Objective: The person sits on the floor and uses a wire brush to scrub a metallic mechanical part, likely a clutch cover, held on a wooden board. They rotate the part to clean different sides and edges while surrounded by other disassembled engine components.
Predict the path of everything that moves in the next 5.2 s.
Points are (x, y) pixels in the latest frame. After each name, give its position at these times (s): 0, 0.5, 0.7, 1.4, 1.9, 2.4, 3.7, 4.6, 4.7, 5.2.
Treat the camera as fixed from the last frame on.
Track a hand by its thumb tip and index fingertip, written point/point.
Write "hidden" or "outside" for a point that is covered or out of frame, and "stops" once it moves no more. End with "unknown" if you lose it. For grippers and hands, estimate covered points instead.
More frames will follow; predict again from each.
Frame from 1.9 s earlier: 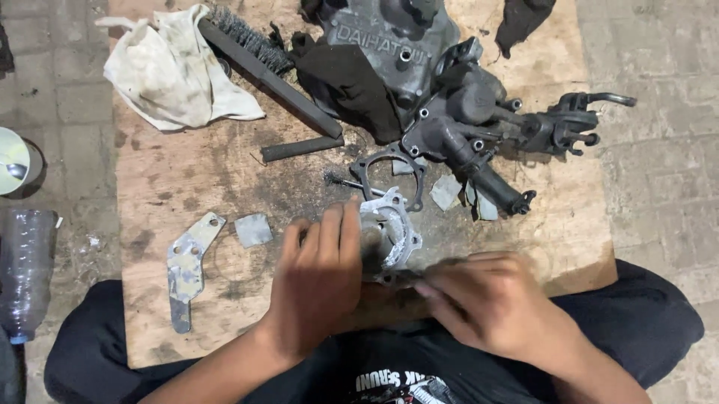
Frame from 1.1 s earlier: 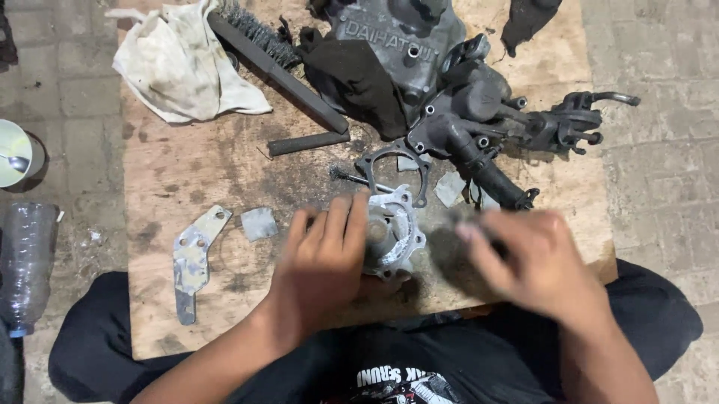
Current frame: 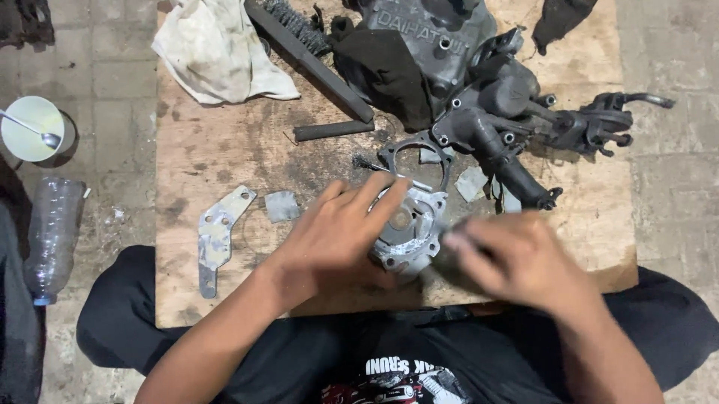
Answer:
small dark-handled scraper blade: (452, 238) (478, 218) (472, 204) (487, 193) (456, 219) (467, 218) (468, 216) (462, 241) (468, 229) (461, 236)
left hand: (395, 278)/(403, 174) (387, 280)/(401, 175) (393, 282)/(407, 179) (384, 290)/(407, 179) (394, 281)/(406, 179) (390, 287)/(406, 175) (389, 289)/(409, 176) stops
right hand: (453, 237)/(461, 255) (473, 230)/(475, 244) (477, 209)/(478, 216) (493, 198)/(504, 214) (455, 221)/(468, 238) (467, 218)/(477, 238) (469, 221)/(477, 238) (468, 249)/(473, 260) (469, 239)/(474, 250) (466, 245)/(477, 256)

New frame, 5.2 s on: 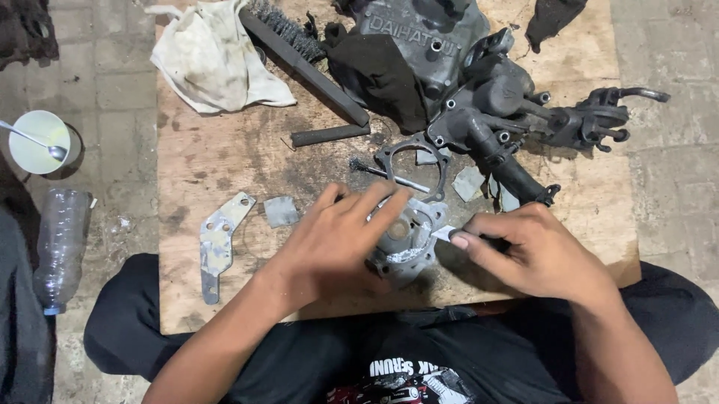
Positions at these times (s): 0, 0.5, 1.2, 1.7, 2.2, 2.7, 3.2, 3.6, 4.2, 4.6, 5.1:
silver metal water pump housing: (401, 233) (398, 231) (397, 231) (396, 233) (396, 233) (396, 233) (396, 230) (394, 227) (395, 226) (399, 224) (390, 219)
small dark-handled scraper blade: (458, 237) (463, 232) (462, 231) (462, 234) (459, 232) (455, 238) (446, 249) (448, 245) (444, 238) (444, 224) (431, 261)
left hand: (384, 294)/(404, 184) (384, 289)/(402, 184) (382, 289)/(401, 183) (384, 292)/(403, 185) (379, 292)/(403, 183) (381, 292)/(405, 182) (385, 287)/(400, 178) (396, 284)/(388, 175) (411, 283)/(384, 173) (393, 269)/(376, 181) (401, 264)/(360, 201)
right hand: (464, 246)/(476, 257) (466, 241)/(479, 257) (466, 242)/(478, 252) (465, 245)/(480, 258) (462, 243)/(477, 254) (456, 247)/(470, 264) (449, 260)/(455, 273) (447, 254)/(456, 271) (443, 247)/(456, 264) (446, 233)/(454, 245) (430, 269)/(437, 281)

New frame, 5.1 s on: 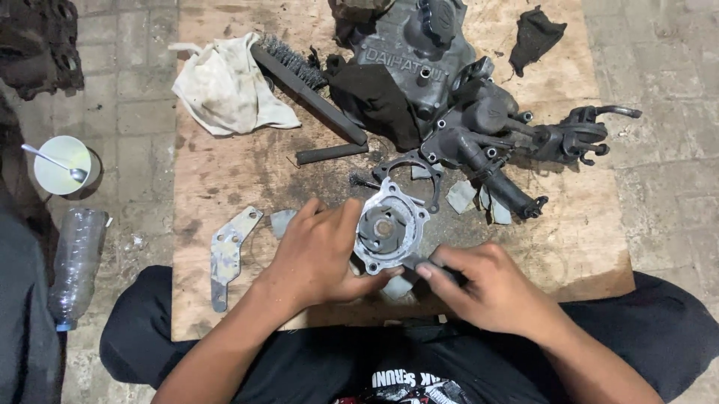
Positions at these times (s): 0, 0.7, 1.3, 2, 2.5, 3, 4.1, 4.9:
small dark-handled scraper blade: (425, 266) (435, 255) (432, 253) (439, 256) (431, 260) stops
left hand: (396, 270)/(358, 213) (404, 282)/(381, 182) (400, 268)/(378, 186) (398, 260)/(375, 180) stops
right hand: (424, 274)/(430, 285) (437, 264)/(455, 274) (442, 258)/(445, 258) (456, 275)/(459, 266) (442, 268)/(459, 274) (446, 267)/(459, 274) (448, 258)/(459, 266) (449, 261)/(461, 271)

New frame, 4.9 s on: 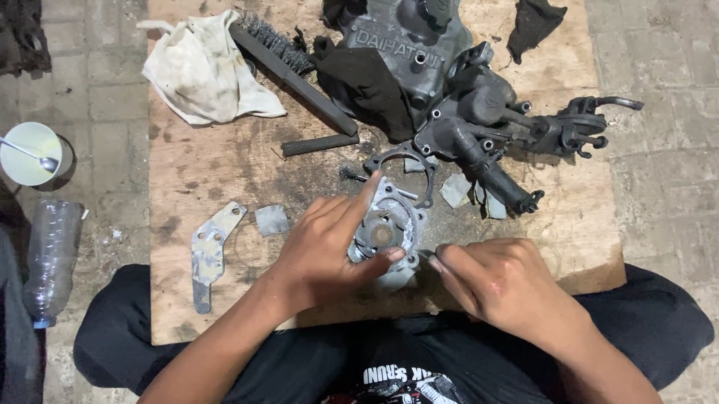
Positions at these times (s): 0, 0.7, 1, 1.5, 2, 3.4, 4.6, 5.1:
right hand: (449, 259)/(462, 269) (451, 251)/(463, 263) (446, 255)/(458, 270) (442, 266)/(457, 276) (443, 272)/(459, 280) (449, 268)/(465, 279) (449, 256)/(462, 283) (454, 257)/(460, 275)

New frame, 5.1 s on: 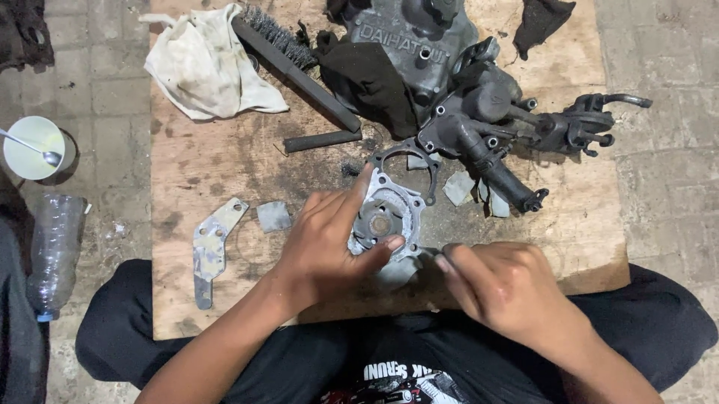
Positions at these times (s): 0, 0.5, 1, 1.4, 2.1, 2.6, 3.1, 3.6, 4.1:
small dark-handled scraper blade: (438, 256) (428, 258) (427, 259) (424, 265) (428, 256) (429, 253) (430, 252) (429, 254) (423, 258)
left hand: (397, 244)/(369, 166) (400, 243)/(366, 167) (401, 242)/(361, 170) (404, 240)/(358, 167) (406, 236)/(354, 170) (406, 236)/(356, 171) (407, 236)/(355, 171) (407, 234)/(354, 171) (393, 250)/(407, 199)
right hand: (458, 256)/(463, 274) (441, 266)/(450, 281) (440, 265)/(448, 281) (437, 271)/(440, 281) (447, 269)/(449, 275) (447, 267)/(454, 276) (448, 268)/(460, 281) (450, 266)/(455, 283) (436, 265)/(450, 279)

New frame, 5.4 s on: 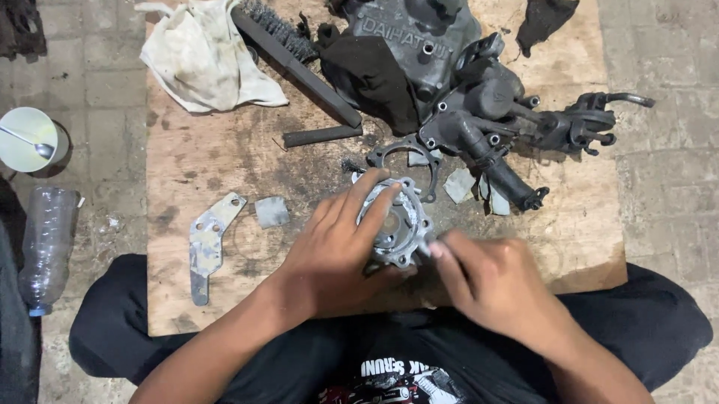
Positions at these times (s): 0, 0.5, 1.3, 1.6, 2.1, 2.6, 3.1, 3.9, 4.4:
small dark-handled scraper blade: (434, 248) (426, 259) (427, 265) (425, 264) (428, 260) (433, 265) (454, 268) (449, 232) (448, 249)
left hand: (400, 272)/(393, 185) (403, 267)/(387, 182) (396, 271)/(390, 190) (420, 269)/(394, 190) (391, 270)/(394, 182) (392, 266)/(387, 175) (408, 265)/(386, 176) (404, 271)/(389, 184) (406, 275)/(396, 190)
right hand: (447, 246)/(447, 262) (439, 260)/(438, 276) (438, 273)/(448, 284) (434, 272)/(438, 283) (426, 258)/(437, 281) (429, 255)/(439, 276) (448, 236)/(452, 267) (452, 238)/(454, 253) (450, 256)/(452, 260)

